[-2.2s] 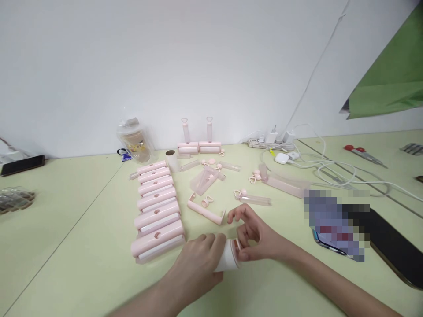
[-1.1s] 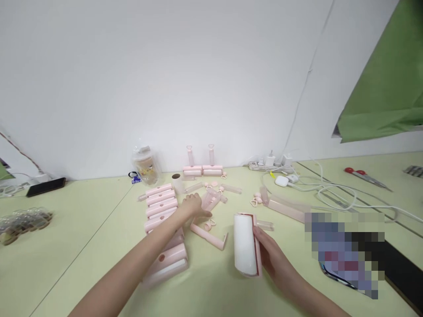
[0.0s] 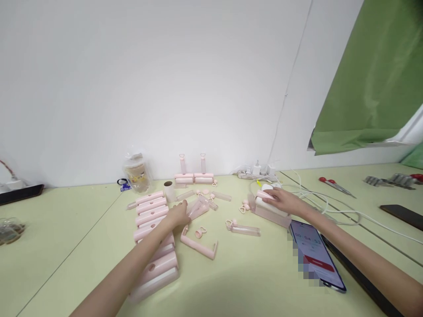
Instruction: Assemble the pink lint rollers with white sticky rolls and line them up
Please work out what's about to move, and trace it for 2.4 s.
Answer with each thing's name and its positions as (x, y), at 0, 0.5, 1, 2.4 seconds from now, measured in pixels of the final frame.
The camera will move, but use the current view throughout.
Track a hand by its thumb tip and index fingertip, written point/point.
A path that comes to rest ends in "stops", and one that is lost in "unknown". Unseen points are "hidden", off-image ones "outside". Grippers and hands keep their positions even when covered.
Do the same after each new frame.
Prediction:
pink lint roller with white roll: (272, 203) (262, 213) (259, 218) (134, 217)
translucent roller cover: (272, 216) (272, 216) (262, 233) (133, 228)
left hand: (190, 215)/(188, 209) (234, 231)/(223, 200) (255, 238)/(235, 201) (127, 226)/(122, 209)
right hand: (263, 198)/(261, 196) (259, 206)/(252, 201) (253, 215)/(246, 208) (251, 250)/(244, 239)

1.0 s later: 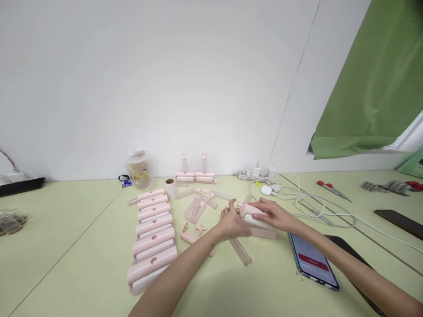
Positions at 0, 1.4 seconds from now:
pink lint roller with white roll: (258, 217) (138, 212)
translucent roller cover: (260, 232) (140, 220)
left hand: (253, 236)/(234, 200) (132, 219)/(126, 203)
right hand: (252, 214)/(245, 207) (250, 247)/(243, 236)

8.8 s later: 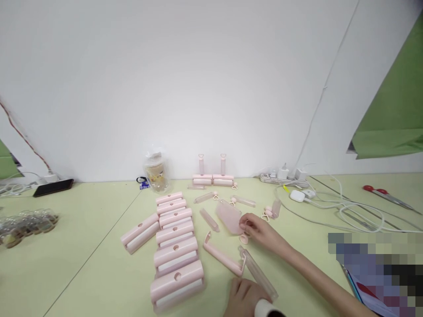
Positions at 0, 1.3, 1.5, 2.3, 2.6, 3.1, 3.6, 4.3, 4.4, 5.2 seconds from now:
translucent roller cover: (230, 217) (230, 229) (230, 240) stops
assembled pink lint roller: (169, 198) (169, 198) (169, 198) (169, 198) (169, 198) (169, 198) (171, 198) (196, 191) stops
assembled pink lint roller: (171, 207) (171, 207) (171, 207) (171, 207) (171, 207) (171, 207) (171, 207) (172, 208) (172, 207) (184, 203)
left hand: outside/(273, 303) outside/(263, 303) outside/(265, 309) outside/(267, 312) outside/(260, 297) (262, 315)/(253, 286) (177, 310)/(179, 258) (177, 293)/(182, 267) (176, 296)/(182, 269) (185, 187)/(183, 186)
right hand: (240, 224)/(242, 228) (241, 245)/(234, 236) (256, 248)/(249, 243) (278, 217)/(279, 219) (277, 218)/(279, 221) (203, 205)/(201, 200) (178, 197)/(178, 193) (180, 205)/(178, 201) (179, 206)/(178, 203) (274, 264)/(259, 260)

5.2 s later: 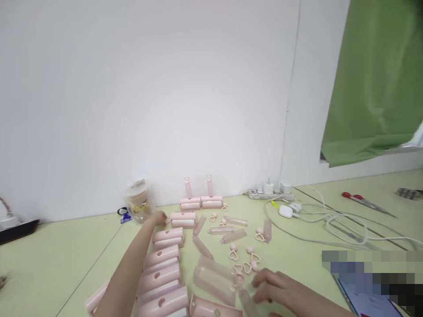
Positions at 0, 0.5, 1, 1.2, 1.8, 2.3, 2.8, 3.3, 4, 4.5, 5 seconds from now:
white sticky roll: outside outside outside outside outside outside outside (268, 316) outside outside outside
pink roller frame: (215, 310) (215, 310) (215, 310) (215, 310) outside (232, 304) (210, 284) (236, 309) outside outside outside
round pink end cap: hidden hidden outside outside outside outside (260, 301) (276, 280) (270, 298) outside outside
left hand: (173, 215)/(171, 213) (174, 211)/(176, 224) outside (212, 283)/(213, 290) outside (212, 311)/(222, 292) (211, 280)/(219, 288) (239, 303)/(244, 307) outside/(247, 312) outside outside
right hand: (271, 310)/(254, 307) outside/(262, 287) outside outside outside outside outside/(257, 298) outside/(271, 278) outside/(267, 292) outside/(252, 301) unknown

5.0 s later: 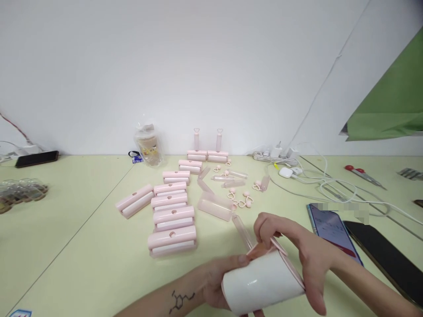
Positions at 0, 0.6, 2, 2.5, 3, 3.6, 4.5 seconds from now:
white sticky roll: (263, 282) (258, 275) (265, 303) (253, 276) (231, 235) (273, 212) (224, 293)
pink roller frame: (260, 252) (256, 246) (272, 286) (272, 267) (239, 228) (285, 223) (224, 278)
translucent roller cover: (215, 208) (215, 208) (215, 208) (215, 208) (215, 208) (217, 208) (215, 301)
round pink end cap: (291, 267) (288, 268) outside (265, 281) (233, 228) (283, 192) hidden
left hand: (250, 262)/(280, 293) (246, 255)/(266, 258) (256, 290)/(255, 281) (258, 291)/(262, 259) (246, 246)/(239, 229) (218, 226)/(227, 216) (212, 306)/(200, 257)
right hand: outside/(277, 250) (294, 298)/(266, 257) outside (276, 296)/(257, 239) (229, 240)/(230, 212) (286, 199)/(271, 192) (229, 292)/(209, 265)

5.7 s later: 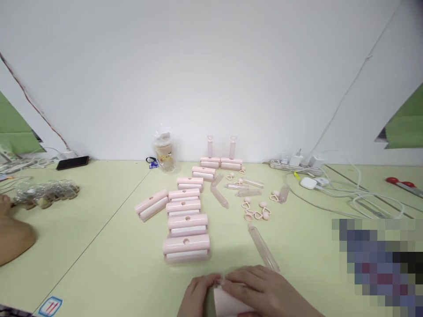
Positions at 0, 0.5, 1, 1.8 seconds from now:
pink lint roller with white roll: (153, 204) (153, 204) (167, 191) (181, 176)
white sticky roll: hidden hidden (231, 198) (199, 167)
pink roller frame: (235, 301) (236, 290) (236, 190) (200, 163)
translucent roller cover: (217, 301) (225, 240) (230, 202) (199, 168)
right hand: (238, 315)/(217, 279) (249, 299)/(222, 275) (237, 202)/(236, 182) (200, 164)/(199, 160)

